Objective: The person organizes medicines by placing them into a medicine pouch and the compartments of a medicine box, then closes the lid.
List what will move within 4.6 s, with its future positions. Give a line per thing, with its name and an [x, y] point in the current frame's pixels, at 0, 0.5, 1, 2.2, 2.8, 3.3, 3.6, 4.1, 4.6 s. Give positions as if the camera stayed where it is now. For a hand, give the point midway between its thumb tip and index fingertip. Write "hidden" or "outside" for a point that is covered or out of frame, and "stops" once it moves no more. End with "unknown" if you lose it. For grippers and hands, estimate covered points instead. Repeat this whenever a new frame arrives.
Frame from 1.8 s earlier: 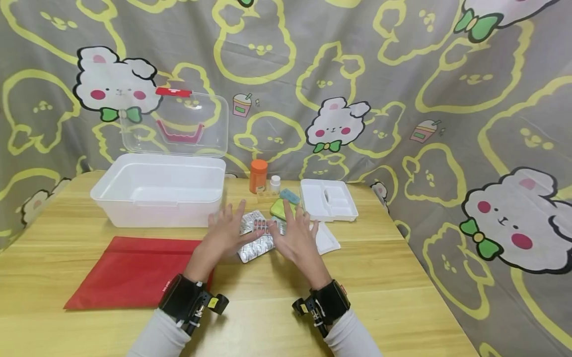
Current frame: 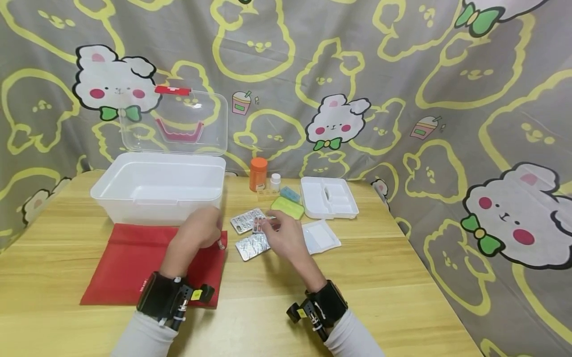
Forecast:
red zippered pouch: [154, 264] [180, 260] [193, 257] [222, 244] [221, 241] [222, 241] [221, 242] [221, 241] [246, 235]
left hand: [217, 235] [238, 233] [247, 227] [273, 230] [271, 229] [271, 230] [272, 232] [263, 232] [231, 225]
right hand: [263, 218] [255, 228] [251, 231] [274, 217] [274, 217] [274, 217] [275, 217] [277, 217] [299, 210]

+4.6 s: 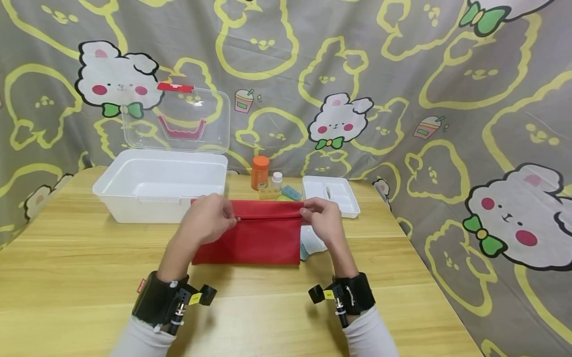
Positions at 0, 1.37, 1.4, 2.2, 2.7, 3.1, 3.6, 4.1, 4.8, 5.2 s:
red zippered pouch: [248, 233] [261, 229] [261, 229] [252, 233] [263, 245] [271, 249] [274, 253] [267, 262] [240, 225] [223, 223]
left hand: [233, 223] [206, 213] [207, 211] [241, 203] [244, 219] [256, 230] [270, 236] [273, 235] [233, 198] [217, 194]
right hand: [301, 208] [314, 206] [313, 206] [304, 206] [308, 199] [315, 197] [310, 198] [297, 202] stops

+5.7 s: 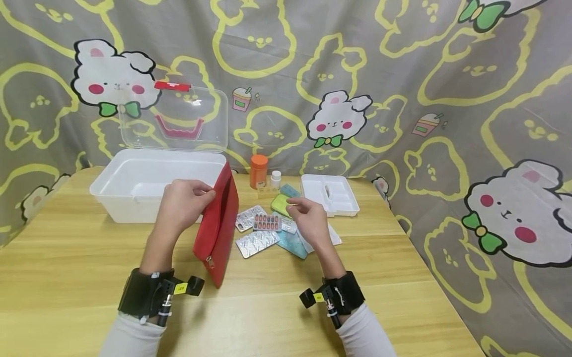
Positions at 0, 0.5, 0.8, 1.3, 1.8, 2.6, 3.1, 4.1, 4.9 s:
red zippered pouch: [218, 223] [220, 224] [222, 224] [221, 224] [224, 226] [230, 227] stops
red capsule blister pack: [267, 222] [267, 222] [267, 222] [264, 221] [267, 221] [266, 220] [263, 196] [244, 194] [239, 199]
left hand: [211, 194] [217, 195] [220, 197] [221, 198] [223, 204] [234, 206] [232, 205] [233, 201] [227, 201]
right hand: [286, 204] [274, 213] [273, 215] [273, 220] [276, 226] [276, 220] [270, 190] [246, 184] [244, 189]

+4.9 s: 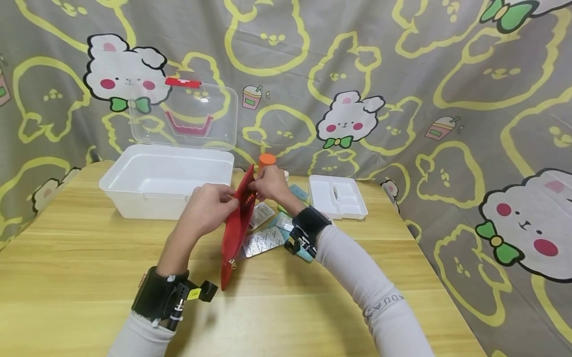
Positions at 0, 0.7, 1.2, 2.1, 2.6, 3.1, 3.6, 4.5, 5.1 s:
small silver blister pack: [261, 215] [261, 215] [261, 215] [261, 215] [255, 218] [256, 213] [259, 200] [256, 179] [252, 181]
right hand: [252, 188] [251, 188] [251, 188] [265, 201] [264, 210] [267, 203] [270, 189] [265, 164] [261, 168]

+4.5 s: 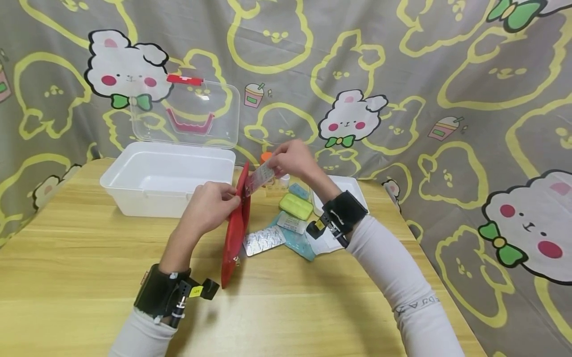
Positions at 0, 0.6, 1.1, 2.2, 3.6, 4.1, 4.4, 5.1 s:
right hand: [267, 163] [263, 167] [255, 172] [248, 184] [261, 180] [269, 205] [273, 219] [277, 235]

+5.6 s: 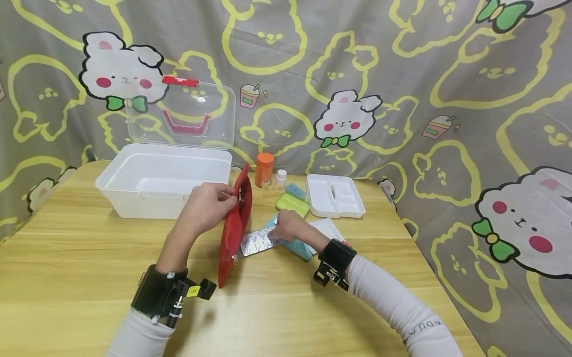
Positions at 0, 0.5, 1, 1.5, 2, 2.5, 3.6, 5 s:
large silver blister pack: [259, 241] [261, 235] [266, 220] [273, 195] [270, 174] [256, 187] [247, 197] [246, 202]
right hand: [275, 240] [277, 227] [279, 209] [280, 186] [280, 161] [264, 174] [251, 191] [247, 198]

